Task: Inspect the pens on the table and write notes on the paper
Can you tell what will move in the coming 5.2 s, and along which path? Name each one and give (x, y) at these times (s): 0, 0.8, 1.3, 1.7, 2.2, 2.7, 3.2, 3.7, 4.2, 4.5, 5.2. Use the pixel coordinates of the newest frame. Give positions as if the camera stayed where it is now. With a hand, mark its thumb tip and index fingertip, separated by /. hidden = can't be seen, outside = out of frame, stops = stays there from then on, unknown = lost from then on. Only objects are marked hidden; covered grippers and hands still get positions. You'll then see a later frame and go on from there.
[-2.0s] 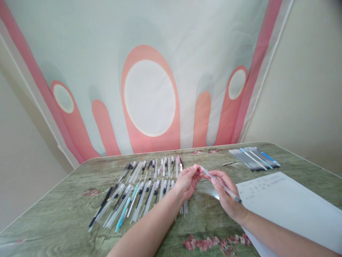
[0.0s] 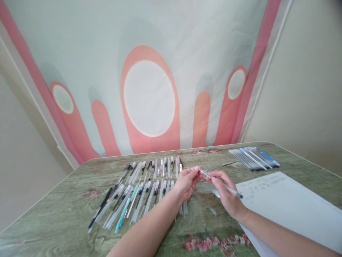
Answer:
clear pen with dark end: (221, 183) (218, 181) (217, 181) (217, 181) (217, 181) (214, 182) (213, 183) (211, 181) (195, 203) (188, 204) (190, 201)
clear pen cap: hidden hidden hidden (186, 180) (189, 170) (190, 165) (194, 167) (195, 166) (180, 180) (176, 181) (182, 182)
left hand: (198, 168)/(201, 170) (193, 163)/(196, 164) (189, 180)/(188, 178) (189, 185)/(188, 179) (192, 175)/(190, 168) (193, 167)/(190, 161) (193, 167)/(191, 162) (194, 165)/(194, 161) (187, 186)/(180, 172) (182, 186)/(175, 171) (189, 189)/(183, 174)
right hand: (214, 179)/(211, 176) (212, 177)/(209, 174) (210, 176)/(207, 173) (210, 176)/(207, 173) (211, 177)/(207, 173) (216, 182)/(205, 174) (214, 183)/(203, 176) (210, 184)/(202, 177) (197, 212)/(187, 196) (194, 224)/(182, 200) (200, 214)/(189, 204)

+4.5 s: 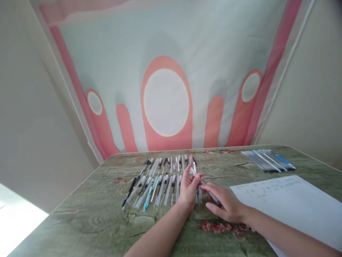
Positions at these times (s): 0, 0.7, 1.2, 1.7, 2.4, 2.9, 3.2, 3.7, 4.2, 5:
clear pen with dark end: (207, 188) (208, 186) (207, 188) (206, 182) (242, 155) (247, 159) stops
clear pen cap: (194, 173) (199, 174) (200, 175) (191, 171) (231, 147) (240, 153) (242, 152) hidden hidden hidden
left hand: (199, 176)/(192, 165) (205, 179)/(199, 168) (206, 180)/(201, 169) (197, 174)/(188, 164) (197, 175)/(197, 174) (199, 176)/(198, 177) (199, 176)/(198, 177) (195, 174)/(196, 176) (189, 172)/(192, 173) (191, 173)/(193, 172)
right hand: (210, 206)/(200, 187) (216, 199)/(206, 191) (217, 201)/(207, 192) (213, 191)/(207, 183) (248, 161)/(250, 162) (255, 166)/(257, 167) (255, 166)/(257, 167) (257, 166)/(257, 163) (232, 169)/(232, 169) (200, 187)/(202, 184)

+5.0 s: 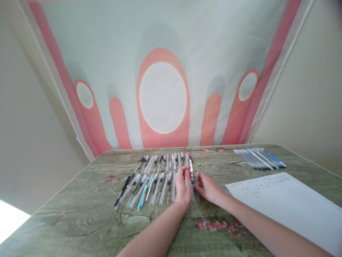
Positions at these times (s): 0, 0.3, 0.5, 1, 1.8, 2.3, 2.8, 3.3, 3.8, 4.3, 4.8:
translucent pen barrel: (197, 188) (198, 188) (199, 183) (203, 180) (206, 179) (204, 172) (206, 174) (180, 163) (178, 165) (190, 166) (203, 169)
thin pen ink refill: hidden hidden hidden hidden hidden (207, 189) (205, 193) (205, 195) (204, 180) (199, 170) hidden
left hand: (188, 171)/(190, 169) (189, 171)/(190, 169) (189, 171)/(190, 169) (189, 171)/(191, 169) (189, 171)/(191, 170) (194, 171)/(186, 163) (197, 171)/(203, 172) (172, 160)/(174, 160) (172, 163)/(173, 161) (182, 165)/(183, 163) (190, 169)/(192, 168)
right hand: (196, 185)/(199, 182) (197, 186)/(199, 182) (199, 187)/(200, 182) (203, 186)/(202, 181) (207, 184)/(206, 178) (202, 177)/(205, 174) (198, 181)/(203, 178) (202, 191)/(199, 183) (205, 183)/(198, 181) (203, 171)/(201, 168) (220, 157)/(214, 157)

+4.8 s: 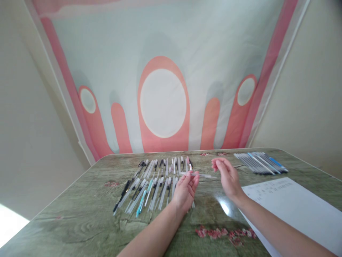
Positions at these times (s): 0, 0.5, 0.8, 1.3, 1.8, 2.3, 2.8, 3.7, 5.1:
translucent pen barrel: (199, 175) (189, 170) (187, 171) (187, 172) stops
small black pen end plug: hidden hidden hidden hidden hidden hidden (196, 190) (201, 174) (201, 176)
left hand: (189, 174)/(191, 173) (182, 171)/(184, 170) (182, 171)/(184, 171) stops
right hand: (219, 162)/(213, 162) (207, 176)/(201, 169) (205, 178)/(199, 170) (197, 188)/(191, 186) (196, 189)/(191, 186) (195, 192)/(193, 190) (197, 192)/(197, 193) (204, 176)/(201, 175) (203, 178)/(201, 176)

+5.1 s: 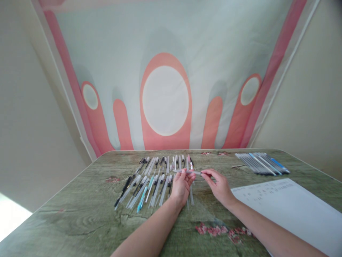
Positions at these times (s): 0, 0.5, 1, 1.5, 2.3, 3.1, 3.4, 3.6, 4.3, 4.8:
right hand: (205, 176)/(202, 174) (205, 176)/(202, 175) (208, 174)/(207, 183) (205, 175)/(206, 183) (206, 174)/(205, 182) (205, 175)/(204, 179) (206, 173)/(205, 184) (206, 174)/(204, 180) (206, 173)/(205, 181) (206, 172)/(207, 182)

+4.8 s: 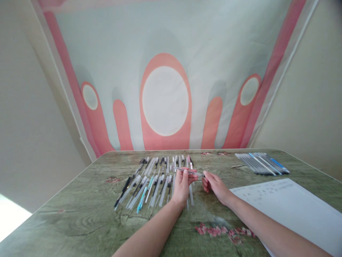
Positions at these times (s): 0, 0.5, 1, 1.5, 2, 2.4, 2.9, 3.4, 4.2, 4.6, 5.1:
translucent pen barrel: (191, 172) (189, 172) (190, 172) (190, 172) (193, 173) (199, 185) (218, 169) (252, 174) (254, 185) stops
small black pen end plug: (204, 176) (203, 175) (203, 175) (203, 175) (207, 180) (204, 199) (224, 175) (267, 171) (267, 181) stops
left hand: (187, 171)/(188, 171) (186, 171)/(187, 170) (189, 172)/(189, 172) (187, 171)/(188, 171) (189, 171)/(191, 172) (198, 175)/(201, 185) (225, 203)/(227, 206) (226, 213)/(228, 209) stops
right hand: (206, 172)/(207, 182) (205, 174)/(204, 183) (205, 174)/(209, 183) (205, 173)/(204, 182) (206, 173)/(204, 181) (202, 181)/(195, 173) (213, 164)/(206, 159) (237, 177)/(236, 179) (240, 189)/(241, 192) stops

